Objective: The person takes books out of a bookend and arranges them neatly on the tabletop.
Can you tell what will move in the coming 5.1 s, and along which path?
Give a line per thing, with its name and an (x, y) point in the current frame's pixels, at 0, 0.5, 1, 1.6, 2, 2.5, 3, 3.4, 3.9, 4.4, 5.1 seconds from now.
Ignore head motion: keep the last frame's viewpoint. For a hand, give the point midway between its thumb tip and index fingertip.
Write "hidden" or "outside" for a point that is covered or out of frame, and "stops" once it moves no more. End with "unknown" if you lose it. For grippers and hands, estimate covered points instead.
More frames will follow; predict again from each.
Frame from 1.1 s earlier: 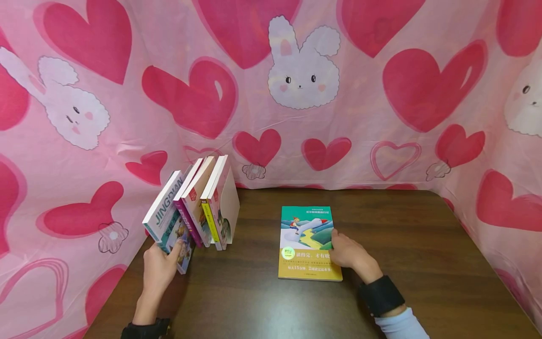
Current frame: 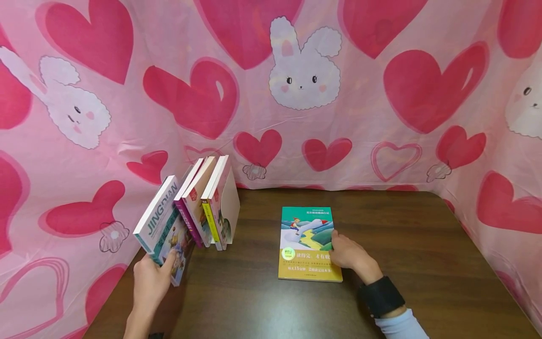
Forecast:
white and teal JINGDIAN book: (163, 232) (160, 236) (158, 239) (155, 242) (155, 246) (157, 250) (164, 251) (164, 252) (172, 251) (181, 251) (195, 251)
left hand: (166, 249) (161, 255) (158, 259) (156, 264) (155, 268) (156, 271) (164, 272) (165, 272) (174, 272) (182, 272) (195, 270)

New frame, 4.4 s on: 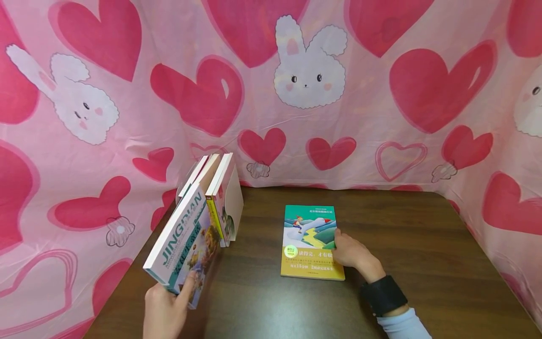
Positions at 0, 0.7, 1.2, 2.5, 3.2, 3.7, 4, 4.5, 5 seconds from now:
white and teal JINGDIAN book: (185, 247) (199, 246) (205, 244) (220, 236) (223, 232) (224, 232) (226, 231) (230, 229) (234, 229)
left hand: (186, 267) (198, 265) (205, 263) (215, 253) (216, 248) (216, 243) (217, 242) (219, 241) (223, 240)
right hand: (335, 244) (335, 244) (336, 244) (328, 236) (316, 231) (307, 230) (299, 227) (285, 226) (273, 227)

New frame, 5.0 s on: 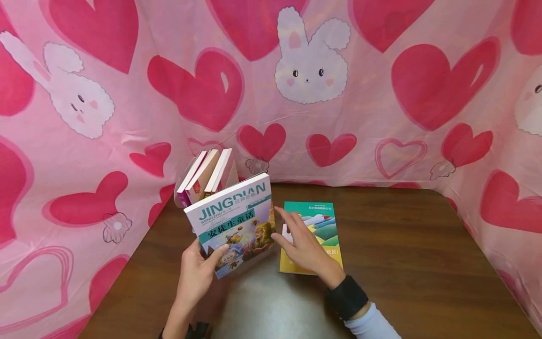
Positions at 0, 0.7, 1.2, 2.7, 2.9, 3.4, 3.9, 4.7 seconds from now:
white and teal JINGDIAN book: (234, 226) (240, 226) (241, 225) (255, 222) (258, 222) (264, 222) (269, 222) (279, 223)
left hand: (223, 237) (227, 236) (220, 231) (225, 227) (226, 226) (233, 225) (238, 224) (249, 222)
right hand: (273, 224) (271, 226) (271, 225) (284, 221) (285, 220) (290, 220) (294, 220) (302, 220)

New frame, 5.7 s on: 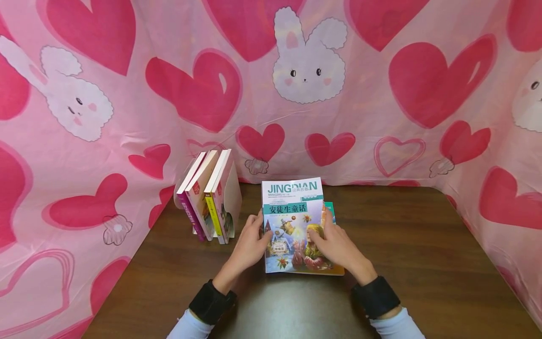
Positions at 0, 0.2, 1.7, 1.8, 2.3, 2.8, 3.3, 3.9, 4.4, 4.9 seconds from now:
white and teal JINGDIAN book: (296, 226) (299, 226) (311, 234) stops
left hand: (267, 220) (270, 220) (287, 230) (288, 231) (290, 233) (289, 235) (288, 236) (288, 236) (289, 236) (287, 232)
right hand: (317, 221) (320, 222) (330, 233) (331, 233) (332, 233) (331, 234) (331, 235) (332, 238) (332, 238) (335, 232)

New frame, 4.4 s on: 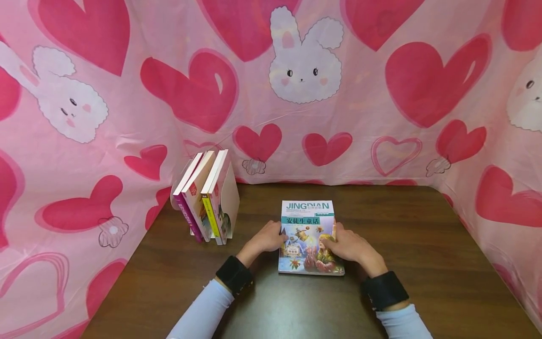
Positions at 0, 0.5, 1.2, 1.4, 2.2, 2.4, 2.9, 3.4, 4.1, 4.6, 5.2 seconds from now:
left hand: (287, 236) (284, 232) (262, 238) (256, 241) (193, 235) (187, 229) (188, 220) stops

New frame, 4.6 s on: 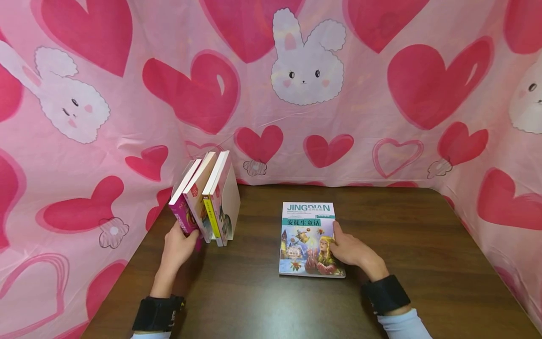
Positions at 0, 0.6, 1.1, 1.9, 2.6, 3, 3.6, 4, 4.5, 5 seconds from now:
magenta book: (185, 204) (184, 205) (183, 206) (181, 208) (179, 210) (177, 213) (175, 218) (173, 223) (173, 227) (170, 234)
left hand: (190, 223) (192, 219) (191, 220) (187, 224) (185, 227) (183, 231) (180, 237) (177, 243) (174, 248) (171, 256)

